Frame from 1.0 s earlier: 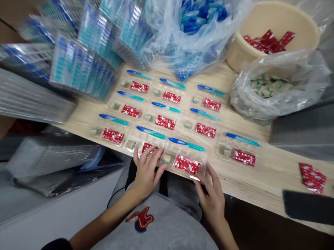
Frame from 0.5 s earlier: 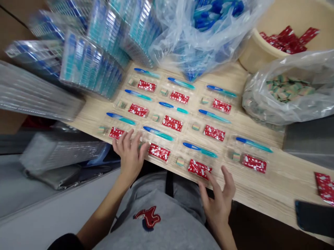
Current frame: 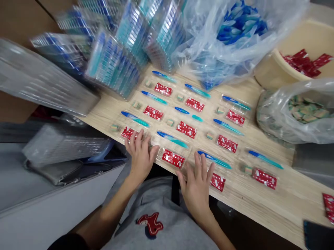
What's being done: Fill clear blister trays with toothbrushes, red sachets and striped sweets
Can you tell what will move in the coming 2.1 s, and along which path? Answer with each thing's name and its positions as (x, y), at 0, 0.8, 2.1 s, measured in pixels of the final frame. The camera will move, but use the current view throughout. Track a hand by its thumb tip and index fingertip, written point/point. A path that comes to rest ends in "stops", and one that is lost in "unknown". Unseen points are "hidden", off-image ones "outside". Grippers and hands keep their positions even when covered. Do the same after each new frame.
filled blister tray: (171, 150) (130, 127) (219, 183)
filled blister tray: (131, 127) (123, 129) hidden
filled blister tray: (212, 172) (212, 172) (215, 186)
left hand: (157, 147)/(151, 137) (113, 118)/(113, 114) (199, 183)/(196, 162)
right hand: (179, 170)/(184, 163) (139, 145)/(139, 138) (234, 200)/(236, 188)

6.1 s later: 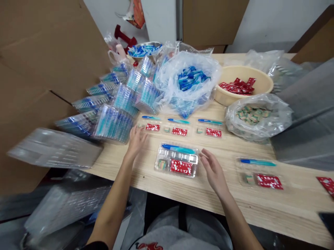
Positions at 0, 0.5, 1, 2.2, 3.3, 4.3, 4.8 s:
filled blister tray: (150, 124) (150, 124) (145, 135) (175, 160) (178, 161) hidden hidden
filled blister tray: (176, 127) (178, 128) (176, 148) hidden hidden hidden hidden
filled blister tray: (210, 128) (210, 128) (210, 128) (210, 128) (210, 133) (173, 162) (175, 163)
left hand: (147, 135)/(146, 129) (141, 136)/(142, 128) (138, 147)/(139, 143) (157, 175)/(159, 173) (161, 178)/(164, 167) (160, 170)/(164, 157) (162, 173)/(165, 157)
right hand: (201, 156)/(199, 149) (189, 139)/(185, 139) (199, 165)/(194, 163) (211, 172)/(207, 171) (215, 151)/(214, 151) (255, 187)/(246, 180) (258, 190)/(255, 188)

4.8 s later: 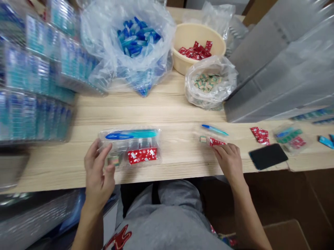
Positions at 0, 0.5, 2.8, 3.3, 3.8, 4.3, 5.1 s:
filled blister tray: (213, 137) (132, 148) stops
empty clear blister tray: hidden hidden outside (261, 103) (200, 143) (210, 151) (207, 151)
empty clear blister tray: hidden hidden (332, 58) (255, 108) (198, 144) (205, 152) (202, 156)
left hand: (114, 162)/(112, 144) (93, 176)/(102, 142) unknown
right hand: (215, 149)/(213, 147) (154, 171)/(143, 167) outside unknown

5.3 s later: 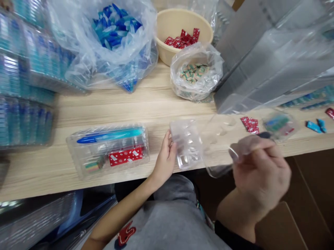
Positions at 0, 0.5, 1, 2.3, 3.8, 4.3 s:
filled blister tray: (110, 149) (110, 149) (110, 149) (110, 143) (89, 132) (78, 140)
empty clear blister tray: (232, 142) (219, 137) (133, 167) (109, 139) (88, 130) (77, 137)
left hand: (175, 144)/(172, 130) (144, 170)/(171, 151) (103, 188)/(96, 168) (121, 150)/(110, 133) (81, 132)/(75, 116) (59, 133)/(34, 121)
right hand: (244, 146)/(247, 150) (239, 145)/(237, 147) unknown

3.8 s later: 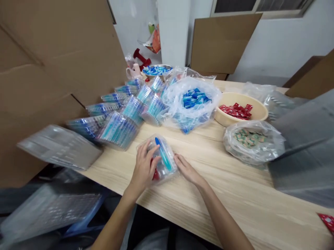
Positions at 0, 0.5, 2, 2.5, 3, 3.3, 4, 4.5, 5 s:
filled blister tray: (159, 159) (148, 160) (148, 175) (163, 172) (139, 181) (134, 175) (139, 140) (134, 128) (134, 126)
empty clear blister tray: (159, 157) (147, 158) (148, 174) (164, 172) (140, 180) (133, 173) (138, 138) (133, 126) (134, 124)
left hand: (157, 157)/(159, 146) (143, 152)/(133, 139) (143, 171)/(147, 166) unknown
right hand: (174, 157)/(169, 157) (155, 154)/(167, 148) (154, 175)/(169, 157) (157, 199)/(176, 167) (139, 183)/(160, 159) (141, 169)/(156, 155) (145, 134)/(158, 130) (139, 123)/(156, 124) (146, 125)/(158, 127)

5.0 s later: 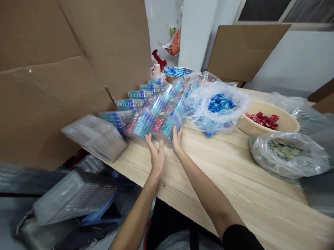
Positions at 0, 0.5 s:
left hand: (161, 139)/(151, 132) (170, 152)/(173, 147)
right hand: (175, 125)/(181, 128) (177, 141)/(183, 133)

